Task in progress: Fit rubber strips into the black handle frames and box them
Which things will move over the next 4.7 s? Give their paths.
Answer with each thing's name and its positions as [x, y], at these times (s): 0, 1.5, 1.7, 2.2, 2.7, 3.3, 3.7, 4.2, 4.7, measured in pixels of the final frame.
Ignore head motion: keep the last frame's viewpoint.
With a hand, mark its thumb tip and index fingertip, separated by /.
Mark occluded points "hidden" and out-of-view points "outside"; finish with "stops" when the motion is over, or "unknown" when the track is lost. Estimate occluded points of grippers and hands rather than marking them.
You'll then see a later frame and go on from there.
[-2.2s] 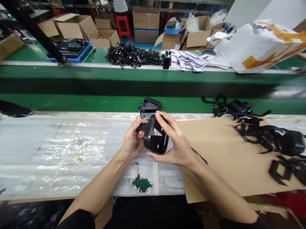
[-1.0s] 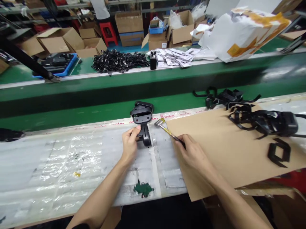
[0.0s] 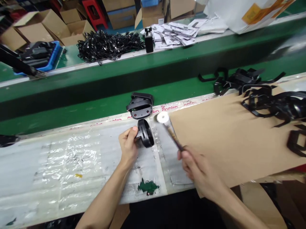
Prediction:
black plastic handle frame with base: [145, 133] [158, 125] [159, 127] [159, 139] [142, 130] [142, 130] [139, 132] [139, 133] [136, 148]
small mallet with yellow tip and black grip: [174, 137] [175, 122] [174, 121] [172, 129] [164, 142] [161, 148] [158, 150] [163, 153] [164, 122]
left hand: [136, 126]/[132, 140] [160, 152]/[153, 142] [162, 151]/[160, 146] [156, 146]/[153, 148] [130, 123]/[131, 136] [132, 124]/[131, 138] [132, 124]/[130, 139] [131, 124]/[130, 138] [118, 122]/[119, 143]
right hand: [185, 154]/[179, 163] [163, 140]/[168, 139] [165, 142]/[172, 144] [164, 143]/[169, 146] [172, 155]/[168, 156] [170, 156]/[169, 165] [171, 157]/[170, 164] [167, 161]/[169, 169] [163, 145]/[162, 137]

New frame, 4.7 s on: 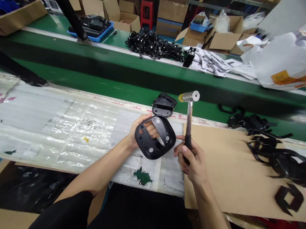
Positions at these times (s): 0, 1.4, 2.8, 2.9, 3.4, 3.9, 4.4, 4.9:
black plastic handle frame with base: [155, 137] [174, 139] [163, 126] [164, 126] [159, 124] [166, 121] [175, 117] [182, 121]
small mallet with yellow tip and black grip: [189, 126] [202, 123] [184, 144] [199, 143] [184, 146] [181, 128] stops
left hand: [153, 109]/[140, 127] [172, 143]/[169, 135] [160, 118]/[149, 129] [160, 118]/[149, 129] [153, 108]/[145, 122] unknown
right hand: [181, 144]/[177, 139] [182, 142]/[184, 145] [183, 161]/[174, 168] [191, 163]/[180, 168] [185, 159]/[179, 162] [176, 143]/[177, 128] [178, 133]/[182, 131] [177, 138]/[177, 139]

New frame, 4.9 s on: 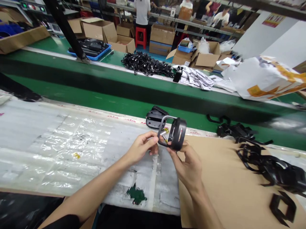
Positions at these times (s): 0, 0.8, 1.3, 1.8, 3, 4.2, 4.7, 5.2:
black plastic handle frame with base: [173, 133] [172, 164] [166, 163] [168, 155] [150, 141] [163, 195] [164, 166] [158, 185]
left hand: [159, 138]/[161, 142] [165, 151]/[162, 158] [165, 144]/[161, 153] [161, 143]/[162, 149] [149, 124]/[151, 137] [154, 209]/[150, 222] [168, 200]/[166, 189] [156, 198]/[170, 177]
right hand: [169, 150]/[169, 151] [173, 151]/[172, 152] [168, 151]/[163, 147] [171, 141]/[168, 138] [164, 158]/[161, 148] outside [173, 202]/[169, 190] [165, 199]/[166, 204]

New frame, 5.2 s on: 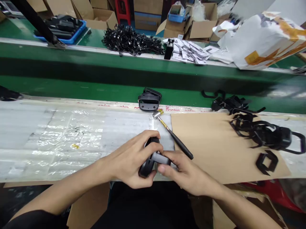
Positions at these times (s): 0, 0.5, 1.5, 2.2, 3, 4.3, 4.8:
black plastic handle frame with base: [153, 159] [158, 165] [150, 137] [162, 118] [161, 124] [219, 174] [240, 188]
left hand: [152, 169]/[164, 150] [158, 178]/[172, 156] [153, 115]/[160, 119] [153, 117]/[155, 120] [152, 114]/[154, 123] [164, 136]/[162, 141] [161, 124]/[155, 127]
right hand: [159, 168]/[162, 172] [173, 161]/[182, 177] [165, 132]/[157, 135] [160, 136]/[153, 126] [158, 138]/[171, 110] [253, 195]/[212, 167] [248, 186]/[233, 183]

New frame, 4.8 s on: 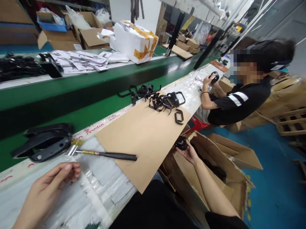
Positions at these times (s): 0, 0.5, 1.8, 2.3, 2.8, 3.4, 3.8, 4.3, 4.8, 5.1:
black plastic handle frame with base: [44, 146] [44, 146] [74, 146] [76, 146] [56, 144] [75, 147] [78, 149] [73, 163] [77, 164] [80, 165]
black curved rubber strip: hidden hidden [48, 164] [44, 166] [51, 158] [46, 162] [48, 162] hidden hidden hidden
right hand: [183, 139]/[178, 143] [167, 138]/[165, 141] [64, 168]/[56, 171] [64, 169]/[49, 176] [69, 153]/[68, 160] [68, 167]/[58, 175] [74, 170]/[60, 175] [64, 164]/[56, 170] [40, 189]/[43, 153] [45, 186]/[46, 160]

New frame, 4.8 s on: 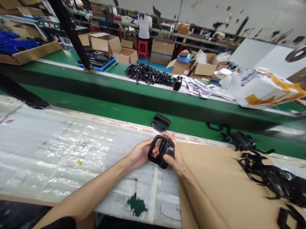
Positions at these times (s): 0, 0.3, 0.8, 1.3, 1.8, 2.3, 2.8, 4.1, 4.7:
left hand: [155, 138]/[157, 146] [157, 140]/[159, 147] [156, 139]/[158, 148] [157, 142]/[158, 149] [157, 140]/[157, 149] [157, 140]/[157, 151] [157, 140]/[157, 150] [157, 138]/[157, 151] [163, 149]/[162, 150]
right hand: [163, 157]/[164, 134] [166, 158]/[163, 139] [163, 160]/[162, 140] [162, 162]/[160, 142] [162, 164]/[161, 142] [161, 164]/[161, 142] [162, 164]/[161, 142] [164, 161]/[163, 139] [162, 162]/[169, 135]

